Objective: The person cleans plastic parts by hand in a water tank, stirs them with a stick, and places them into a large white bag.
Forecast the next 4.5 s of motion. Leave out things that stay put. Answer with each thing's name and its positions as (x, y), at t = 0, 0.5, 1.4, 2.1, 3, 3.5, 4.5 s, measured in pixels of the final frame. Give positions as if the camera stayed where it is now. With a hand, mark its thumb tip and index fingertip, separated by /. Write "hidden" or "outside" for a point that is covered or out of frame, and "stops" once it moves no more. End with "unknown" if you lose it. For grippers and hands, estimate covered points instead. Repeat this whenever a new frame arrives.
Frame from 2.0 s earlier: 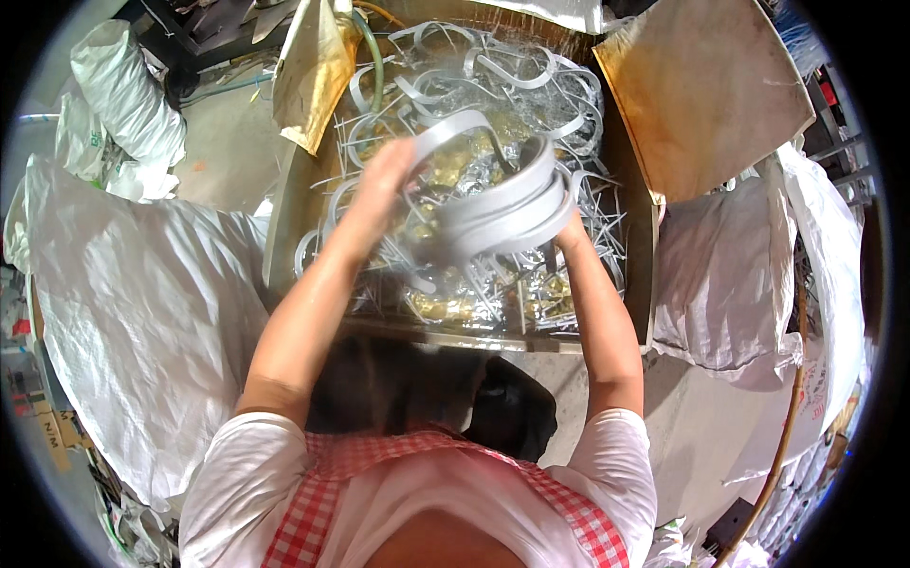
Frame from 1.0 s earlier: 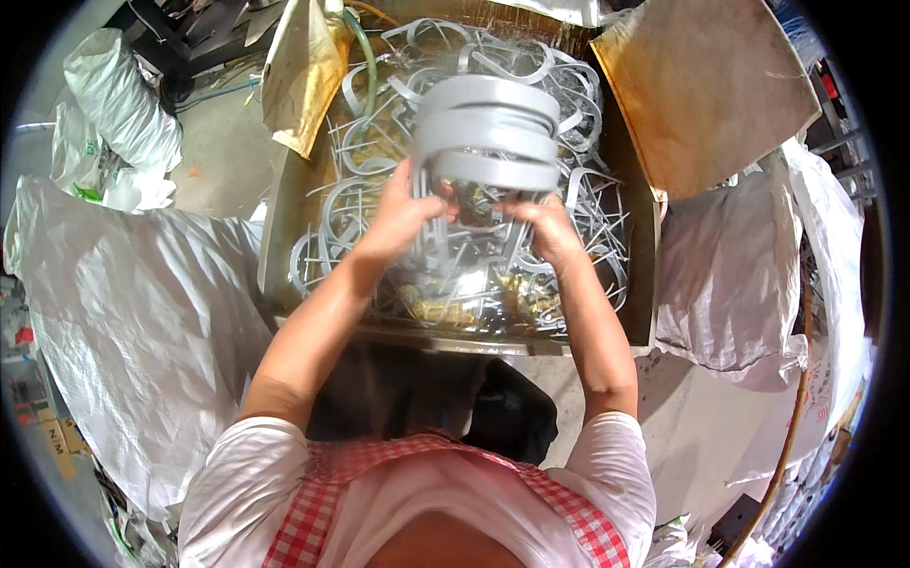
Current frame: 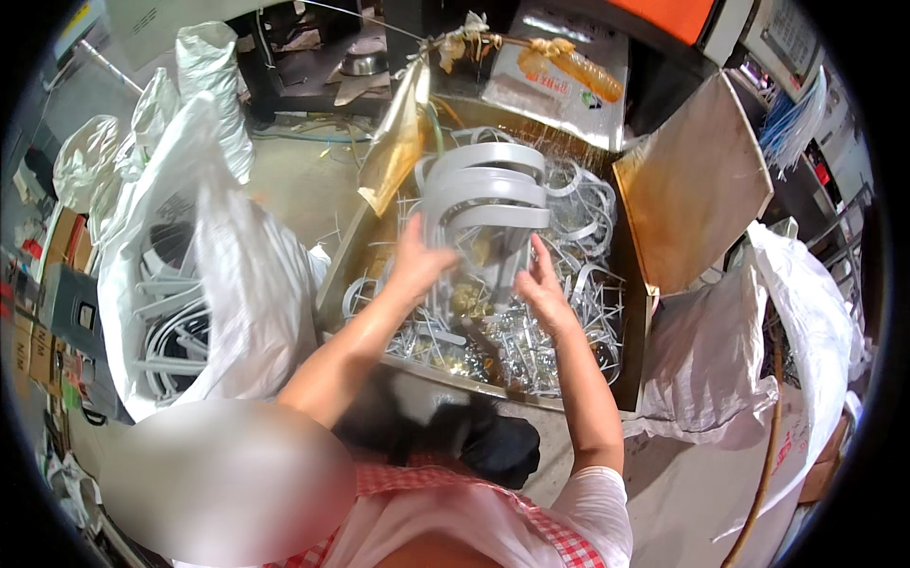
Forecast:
bundle of curved gray plastic parts: (483, 202) (450, 175) (56, 175) (82, 145) (267, 163) (245, 198) hidden
large white woven sack with black lettering: (210, 277) (210, 277) (210, 277) (245, 282) (263, 261) (219, 272) (238, 260)
left hand: (449, 251)/(437, 214) (401, 274)/(393, 218) unknown
right hand: (514, 274)/(531, 243) (493, 265)/(507, 242) (125, 254)/(150, 141) (255, 113)/(279, 58) (254, 47)/(280, 40) (237, 125)/(268, 84) (363, 230)/(363, 207)

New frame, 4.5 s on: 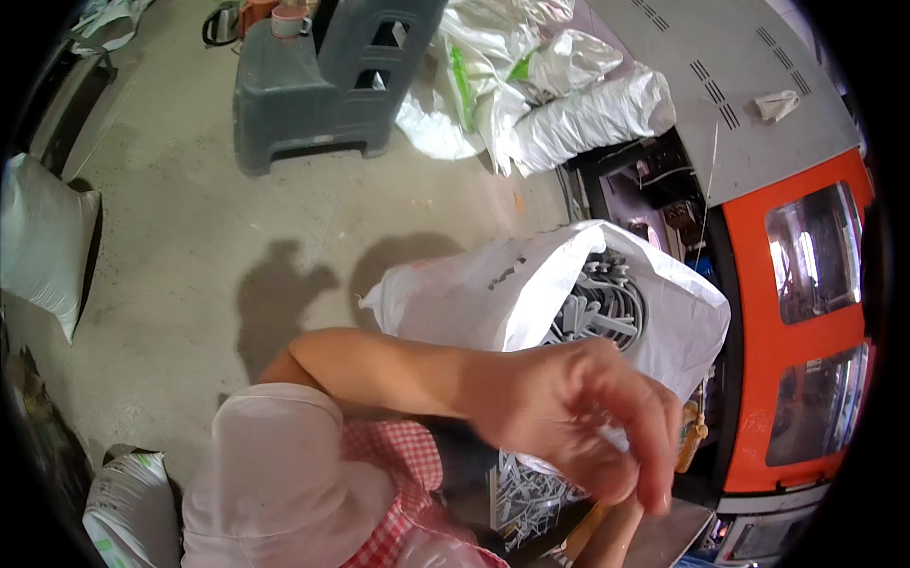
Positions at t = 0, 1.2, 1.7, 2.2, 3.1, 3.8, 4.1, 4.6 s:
large white woven sack with black lettering: (569, 319) (551, 346) (550, 343) (547, 343) (551, 346) (559, 346) stops
left hand: (624, 511)/(648, 503) (446, 323)/(441, 340) (444, 352)/(430, 365) (449, 360)/(440, 368) (453, 360)/(438, 370) (406, 395)/(407, 382) (391, 376)/(395, 356) (328, 375)/(326, 351)
right hand: (635, 441)/(638, 427) (621, 431)/(618, 420) (617, 432)/(612, 427) (616, 435)/(612, 434) (647, 446)/(643, 434) (568, 498)/(563, 502) (554, 476)/(550, 478) (523, 457)/(523, 454)

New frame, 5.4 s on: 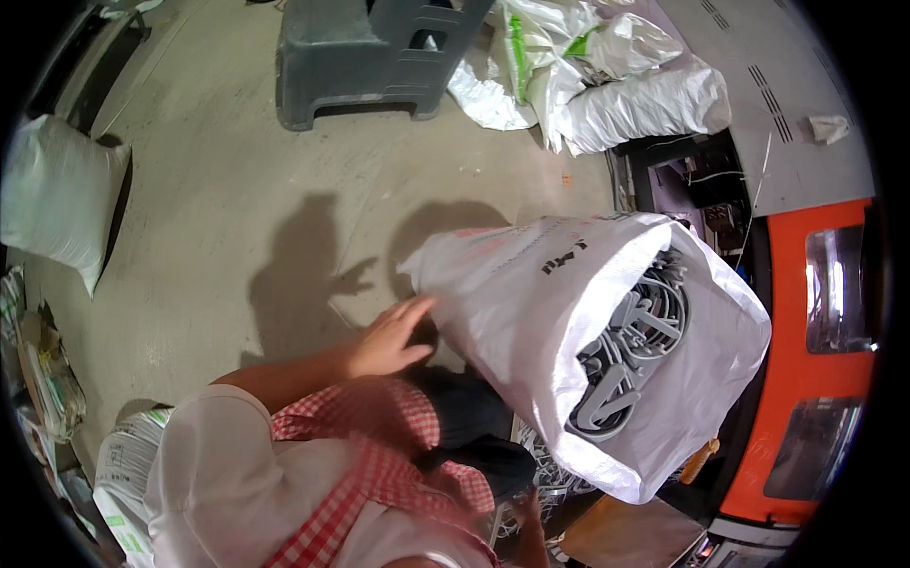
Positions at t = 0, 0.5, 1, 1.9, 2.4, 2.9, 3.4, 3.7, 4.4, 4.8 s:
large white woven sack with black lettering: (597, 341) (586, 351) (606, 351) (558, 337) stops
left hand: (418, 346)/(424, 305) (563, 371)/(591, 284) (547, 351)/(552, 309) (444, 173)/(421, 176) (383, 91)/(376, 95) (507, 71)/(493, 77) (558, 85)/(550, 90) (543, 99)/(536, 103) (501, 100)/(499, 103) (558, 86)/(554, 91)
right hand: (505, 499)/(523, 488) (533, 456)/(542, 444) (659, 437)/(634, 425) (756, 242)/(776, 253) (729, 161)/(755, 178) (629, 193)/(643, 198) (657, 201)/(679, 210) (695, 187)/(721, 210) (562, 215)/(578, 230) (576, 241)/(570, 247)

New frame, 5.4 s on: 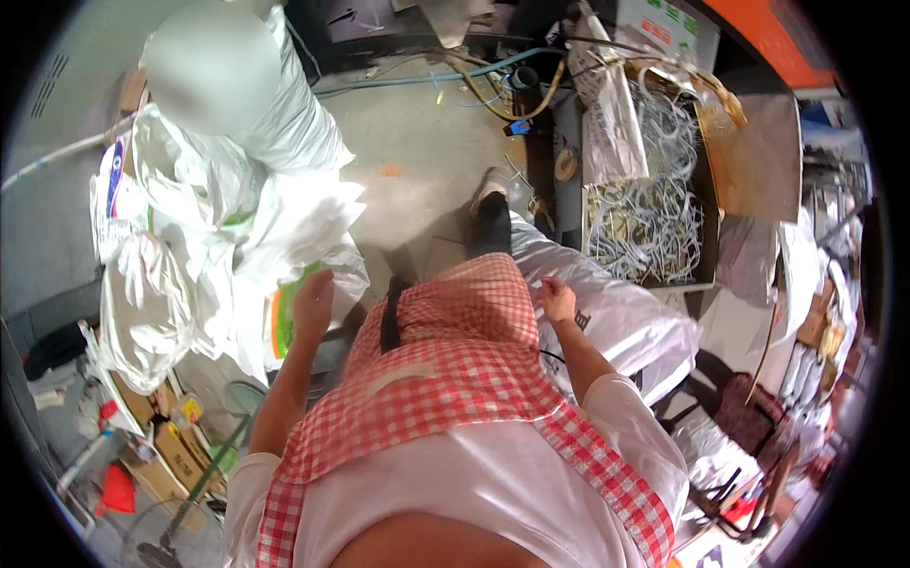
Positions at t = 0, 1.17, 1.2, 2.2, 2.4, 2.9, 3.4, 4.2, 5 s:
left hand: (330, 285)/(328, 276) (358, 186)/(358, 176) (361, 183)/(360, 174) (360, 159)/(362, 150) (363, 164)/(366, 155) (356, 157)/(354, 149) (361, 158)/(364, 151) (373, 152)/(377, 143) (606, 327)/(608, 271)
right hand: (542, 283)/(541, 280) (529, 324)/(527, 325) (527, 326)/(524, 326) (522, 311)/(518, 312) (505, 319)/(504, 318) (525, 309)/(520, 309) (521, 304)/(519, 303) (521, 306)/(520, 304) (603, 426)/(601, 433)

